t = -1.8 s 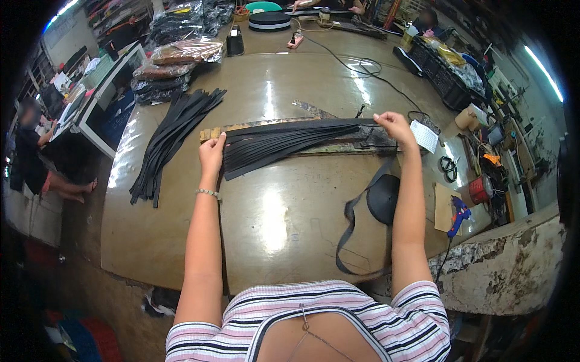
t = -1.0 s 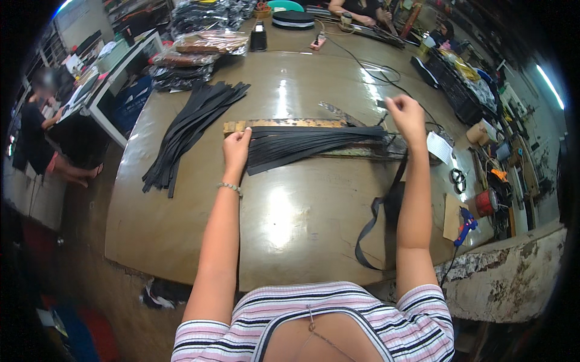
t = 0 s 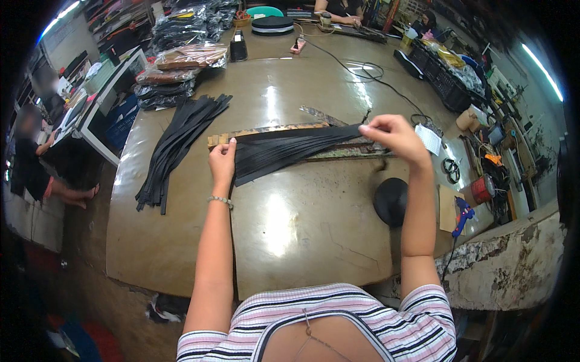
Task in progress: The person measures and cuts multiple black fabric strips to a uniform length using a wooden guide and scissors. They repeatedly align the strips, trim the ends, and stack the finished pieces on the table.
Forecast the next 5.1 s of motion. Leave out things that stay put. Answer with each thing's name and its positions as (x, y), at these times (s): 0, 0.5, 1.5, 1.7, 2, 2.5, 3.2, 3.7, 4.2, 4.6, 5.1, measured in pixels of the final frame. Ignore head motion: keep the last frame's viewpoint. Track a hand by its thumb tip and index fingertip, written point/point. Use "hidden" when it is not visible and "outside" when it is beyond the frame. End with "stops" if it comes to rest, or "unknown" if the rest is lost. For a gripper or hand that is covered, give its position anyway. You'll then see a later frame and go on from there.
right hand: (362, 131)/(366, 137) (376, 134)/(378, 139) (237, 136)/(244, 135) (255, 131)/(267, 130) (375, 118)/(383, 126) (372, 132)/(376, 138) (241, 122)/(250, 123) (263, 135)/(275, 128) (386, 119)/(390, 126) (376, 130)/(379, 136) (386, 118)/(393, 124)

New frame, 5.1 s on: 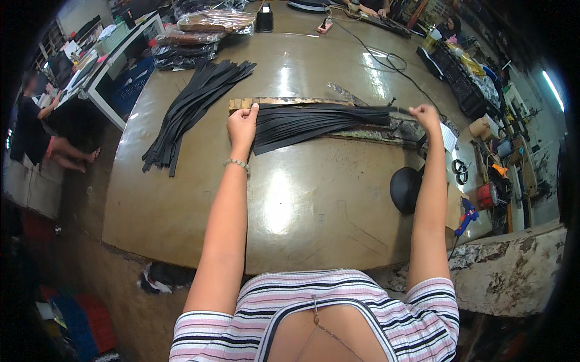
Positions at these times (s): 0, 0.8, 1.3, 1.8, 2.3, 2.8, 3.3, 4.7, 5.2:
roll of black webbing: (405, 190) (417, 183) (407, 189) (408, 191) (401, 193) (413, 182) (399, 184) (393, 187) (397, 184)
left hand: (256, 105)/(253, 116) (257, 112)/(255, 119) (259, 105)/(254, 118) (253, 105)/(247, 118) (253, 106)/(248, 119) (255, 111)/(253, 117) (258, 106)/(254, 120) (251, 108)/(249, 119) (274, 152)/(251, 115)
right hand: (407, 109)/(413, 116) (311, 89)/(317, 92) (272, 102)/(281, 106) (412, 102)/(413, 108) (397, 124)/(397, 128) (322, 80)/(323, 84) (264, 102)/(271, 103) (404, 113)/(403, 119) (445, 108)/(446, 115)

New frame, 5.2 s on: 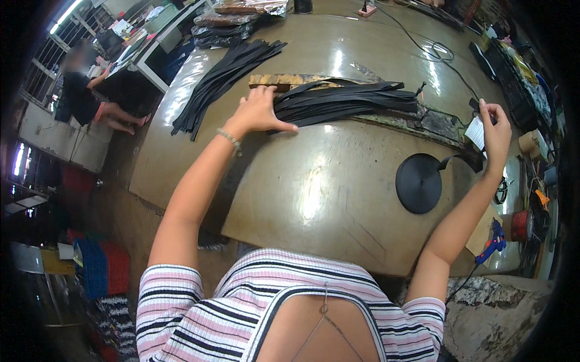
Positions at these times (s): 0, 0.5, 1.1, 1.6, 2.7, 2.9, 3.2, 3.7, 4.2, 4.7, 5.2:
roll of black webbing: (419, 183) (419, 185) (403, 201) (412, 185) (415, 184) (420, 181) (416, 183) (400, 175) (391, 189) (375, 200) (369, 196)
bundle of black strips: (340, 101) (354, 107) (182, 129) (241, 3) hidden hidden hidden hidden hidden hidden hidden
left hand: (290, 128)/(273, 91) (295, 134)/(289, 123) (145, 80)/(138, 84) (185, 1)/(180, 7) (392, 166)/(394, 142) (403, 158)/(406, 145) (276, 147)/(287, 149) (111, 217)/(112, 207) (102, 204)/(102, 191) (70, 190)/(78, 188) (253, 123)/(269, 150)
right hand: (482, 101)/(485, 111) (476, 100)/(480, 109) (373, 186)/(378, 178) (304, 219)/(312, 216) (436, 184)/(432, 185) (414, 202)/(416, 197) (392, 201)/(412, 189) (290, 229)/(302, 205) (433, 238)/(435, 232) (469, 266)/(477, 264) (266, 237)/(272, 205)

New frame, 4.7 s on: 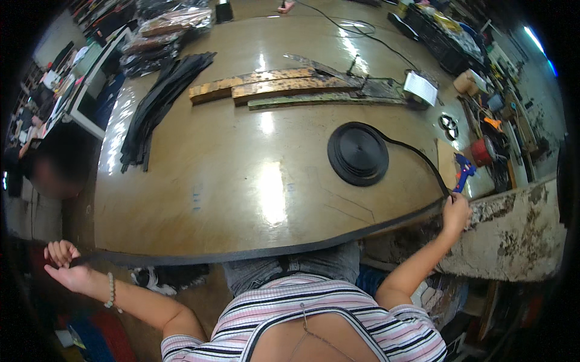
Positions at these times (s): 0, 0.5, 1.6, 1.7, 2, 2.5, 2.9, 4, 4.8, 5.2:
roll of black webbing: (358, 154) (347, 158) (352, 151) (352, 152) (349, 149) (357, 153) (361, 157) (368, 147) (366, 159) (339, 156)
bundle of black strips: hidden hidden hidden hidden hidden hidden hidden (298, 84) (290, 86) (275, 86)
left hand: (40, 261)/(47, 255) (212, 124)/(234, 147) (226, 148)/(227, 137) (226, 150)/(228, 139) (209, 103)/(207, 101) (221, 87)/(222, 96) (218, 88)/(219, 98) (221, 87)/(221, 97) (220, 87)/(220, 97) (220, 92)/(221, 99)
right hand: (451, 198)/(457, 194) (259, 238)/(251, 205) (319, 168)/(307, 176) (319, 168)/(307, 176) (350, 149)/(344, 148) (399, 56)/(394, 59) (374, 83)/(374, 88) (239, 75)/(246, 74) (371, 83)/(375, 87) (271, 45)/(278, 50)

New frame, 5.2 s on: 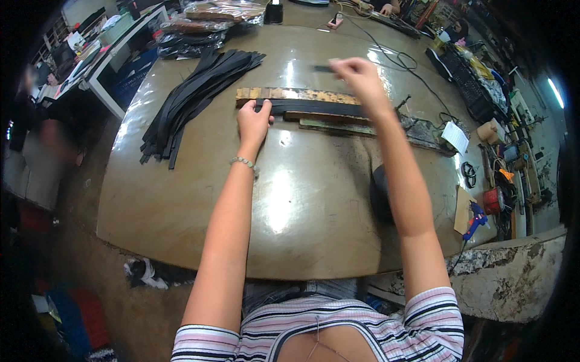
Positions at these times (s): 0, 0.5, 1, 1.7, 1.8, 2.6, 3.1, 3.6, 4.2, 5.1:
roll of black webbing: (380, 193) (403, 188) (386, 188) (389, 186) (394, 183) (396, 185) (382, 190) (399, 182) (394, 184) (387, 190)
right hand: (338, 67)/(341, 73) (280, 89)/(289, 91) (417, 115)/(417, 122) (388, 80)/(390, 85) (316, 77)/(322, 83) (427, 113)/(425, 114) (408, 123)/(407, 126) (306, 82)/(311, 87) (359, 94)/(365, 103) (420, 115)/(425, 122)

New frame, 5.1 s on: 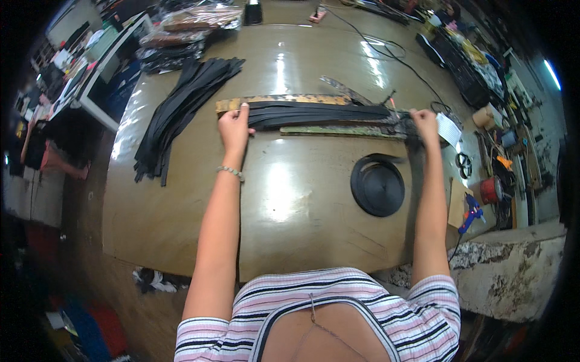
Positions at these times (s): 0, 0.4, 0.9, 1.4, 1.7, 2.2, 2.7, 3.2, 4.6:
roll of black webbing: (378, 186) (387, 182) (374, 187) (376, 186) (376, 186) (380, 186) (388, 176) (378, 188) (377, 185)
right hand: (409, 108)/(414, 115) (256, 95)/(265, 100) (328, 108)/(336, 119) (394, 107)/(394, 111) (394, 110)/(393, 114) (405, 98)/(412, 102) (249, 101)/(255, 103) (396, 112)/(397, 121) (396, 114)/(397, 118)

